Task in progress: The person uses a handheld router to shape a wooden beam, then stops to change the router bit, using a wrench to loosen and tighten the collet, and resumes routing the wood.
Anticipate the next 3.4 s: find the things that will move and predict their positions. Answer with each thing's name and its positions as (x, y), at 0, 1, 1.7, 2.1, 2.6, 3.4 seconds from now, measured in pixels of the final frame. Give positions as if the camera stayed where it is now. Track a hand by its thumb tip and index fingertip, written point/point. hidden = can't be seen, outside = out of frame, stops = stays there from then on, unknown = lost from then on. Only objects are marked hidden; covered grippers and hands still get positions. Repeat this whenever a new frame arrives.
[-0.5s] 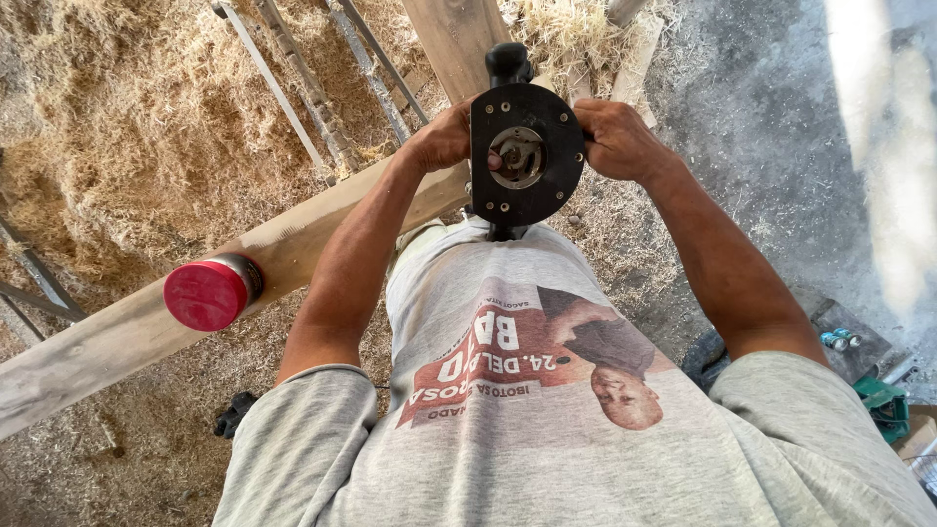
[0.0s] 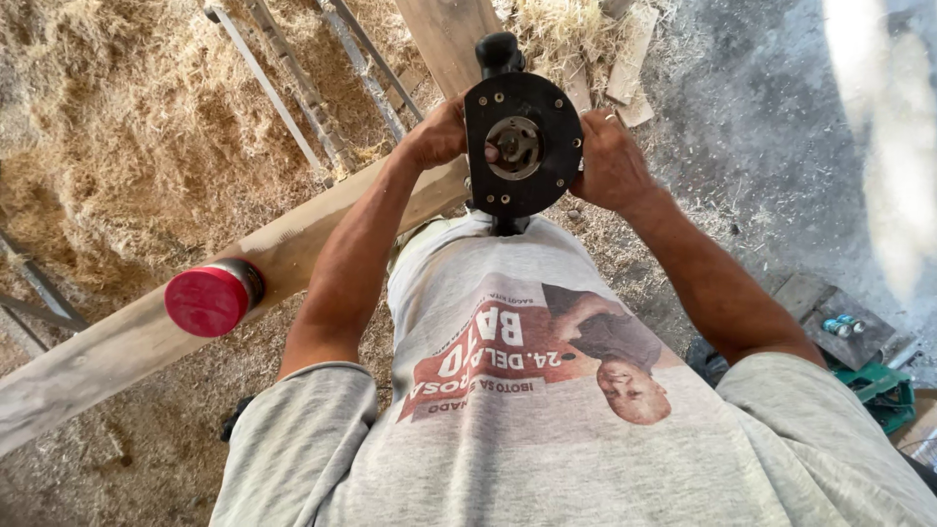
router with black base plate: (520, 146) (524, 149) (539, 147) (535, 121) (518, 98) (518, 98)
left hand: (500, 160)/(504, 108) (504, 162)/(511, 107) (520, 159)/(523, 112) (511, 135)/(517, 94) (445, 115)/(440, 95) (345, 185)/(362, 170)
right hand: (546, 174)/(569, 130) (549, 152)/(567, 134) (557, 155)/(582, 136) (559, 127)/(573, 101) (560, 86)/(560, 95) (368, 208)/(341, 189)

